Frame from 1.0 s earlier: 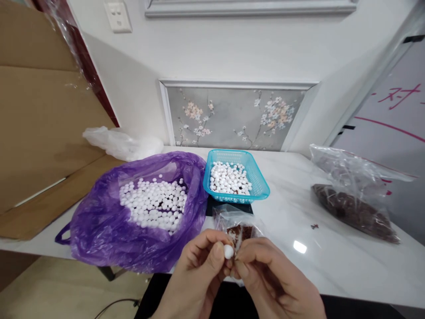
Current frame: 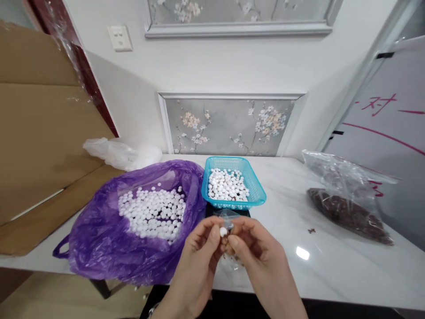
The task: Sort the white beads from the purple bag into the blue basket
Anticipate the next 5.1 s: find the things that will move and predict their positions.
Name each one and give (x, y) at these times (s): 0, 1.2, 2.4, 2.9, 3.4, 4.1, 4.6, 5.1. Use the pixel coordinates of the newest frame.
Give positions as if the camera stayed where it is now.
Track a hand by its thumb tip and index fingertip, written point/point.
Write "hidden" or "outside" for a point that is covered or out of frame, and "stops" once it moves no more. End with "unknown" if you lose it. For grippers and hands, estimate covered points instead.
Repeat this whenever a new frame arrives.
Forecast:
white bead: (223, 232) (229, 190) hidden hidden hidden hidden hidden hidden
white bead: hidden hidden hidden (200, 218) (247, 238) (251, 244) (250, 246) (250, 248)
left hand: (220, 224)/(224, 226) (229, 190)/(229, 184) (166, 212)/(174, 209) (199, 219)/(202, 210) (251, 238)/(252, 234) (255, 248)/(253, 238) (253, 245)/(254, 239) (251, 247)/(254, 246)
right hand: (231, 234)/(230, 230) (248, 247)/(239, 249) (255, 254)/(241, 256) (250, 247)/(240, 255) (260, 246)/(252, 242) (262, 255)/(264, 256) (260, 252)/(260, 246) (255, 254)/(260, 248)

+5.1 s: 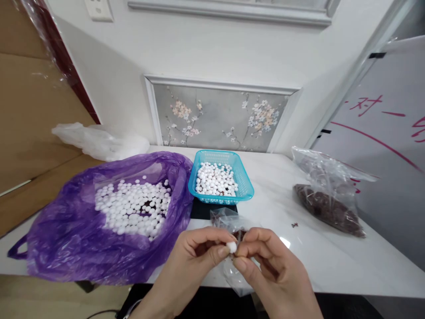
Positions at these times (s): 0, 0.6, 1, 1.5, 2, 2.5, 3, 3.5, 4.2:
white bead: (232, 247) (222, 236) (213, 233) (208, 229) (209, 185) hidden hidden hidden hidden
left hand: (233, 246)/(237, 245) (221, 236)/(225, 232) (219, 239)/(216, 227) (215, 233)/(212, 221) (212, 184)/(214, 178) (153, 209)/(161, 210) (155, 204)/(162, 200) (222, 229)/(221, 220) (231, 238)/(229, 224)
right hand: (236, 254)/(242, 246) (237, 253)/(239, 224) (240, 249)/(233, 245) (239, 250)/(230, 250) (232, 245)/(224, 244) (227, 245)/(220, 253) (231, 240)/(221, 248) (241, 238)/(230, 241) (245, 243)/(244, 243)

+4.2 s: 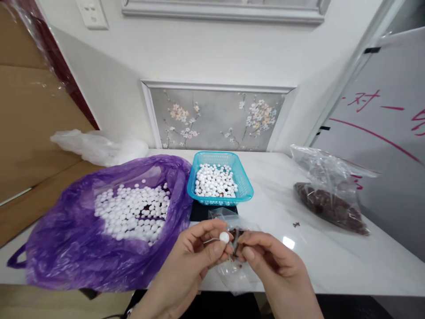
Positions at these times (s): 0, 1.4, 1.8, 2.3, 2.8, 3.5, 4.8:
white bead: (224, 237) (222, 249) (222, 252) (221, 254) (212, 242) (213, 250) hidden
left hand: (229, 242)/(227, 227) (225, 246)/(227, 249) (226, 249)/(227, 254) (222, 248)/(224, 247) (220, 250)/(217, 237) (221, 257)/(218, 242) (155, 216)/(165, 214)
right hand: (244, 245)/(243, 246) (232, 255)/(230, 266) (230, 255)/(228, 269) (232, 255)/(237, 247) (256, 250)/(246, 248) (245, 252)/(232, 244) (242, 240)/(235, 244)

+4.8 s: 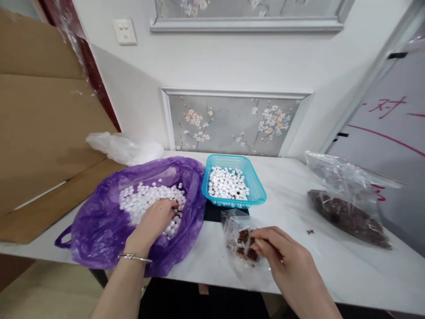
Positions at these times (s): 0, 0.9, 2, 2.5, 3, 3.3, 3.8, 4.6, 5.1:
white bead: hidden (208, 222) (240, 239) (240, 243) (240, 244) (240, 244) (240, 245) (238, 248) (233, 238)
left hand: (173, 212)/(181, 211) (210, 225)/(213, 214) (244, 247)/(245, 233) (245, 244)/(242, 241) (245, 246)/(244, 240) (245, 249)/(244, 244) (245, 249)/(244, 245) (241, 250)/(242, 248) (230, 243)/(231, 233)
right hand: (258, 240)/(250, 242) (248, 246)/(233, 248) (255, 246)/(249, 240) (251, 252)/(247, 255) (252, 251)/(246, 255) (252, 250)/(245, 254) (250, 252)/(247, 260) (248, 248)/(244, 260) (271, 247)/(266, 241)

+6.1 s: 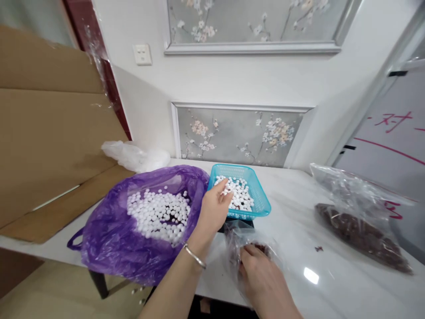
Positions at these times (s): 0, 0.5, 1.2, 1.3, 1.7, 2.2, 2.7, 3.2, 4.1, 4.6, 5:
white bead: hidden hidden (240, 245) (247, 249) (247, 248) (244, 249) (243, 251) (244, 252) (243, 251) stops
left hand: (233, 194)/(230, 181) (181, 217)/(187, 217) (244, 249)/(246, 238) (252, 253)/(255, 245) (251, 254)/(252, 243) (251, 252)/(250, 248) (247, 255)/(248, 249) (251, 256)/(256, 246) (246, 251)/(245, 246) (241, 249)/(242, 240) (242, 254)/(246, 247)
right hand: (248, 261)/(235, 261) (250, 259)/(238, 262) (253, 251)/(247, 253) (256, 254)/(249, 252) (258, 254)/(250, 250) (256, 257)/(248, 254) (256, 259)/(251, 255) (254, 259)/(246, 250) (251, 262)/(250, 266) (251, 258)/(248, 263) (250, 256)/(248, 261)

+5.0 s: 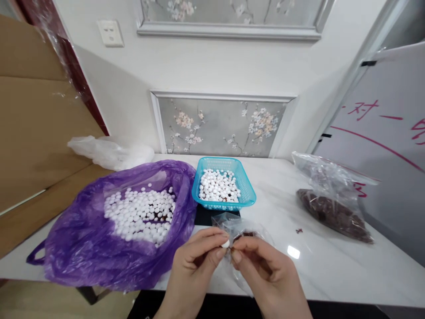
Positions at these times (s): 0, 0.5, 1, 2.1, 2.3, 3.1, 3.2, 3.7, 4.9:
white bead: (226, 244) (224, 244) (224, 247) (211, 248) (211, 249) (208, 226) hidden hidden hidden
left hand: (225, 249)/(229, 241) (225, 248)/(229, 240) (223, 251)/(229, 245) (214, 253)/(213, 244) (214, 255)/(213, 246) (209, 226)/(208, 221) (212, 213)/(215, 209) (193, 189)/(202, 182) (215, 249)/(216, 238)
right hand: (233, 251)/(232, 256) (231, 255)/(228, 256) (230, 254)/(227, 261) (236, 257)/(228, 250) (237, 258)/(229, 251) (243, 253)/(229, 252) (238, 254)/(225, 255) (226, 247)/(217, 256) (234, 257)/(230, 262)

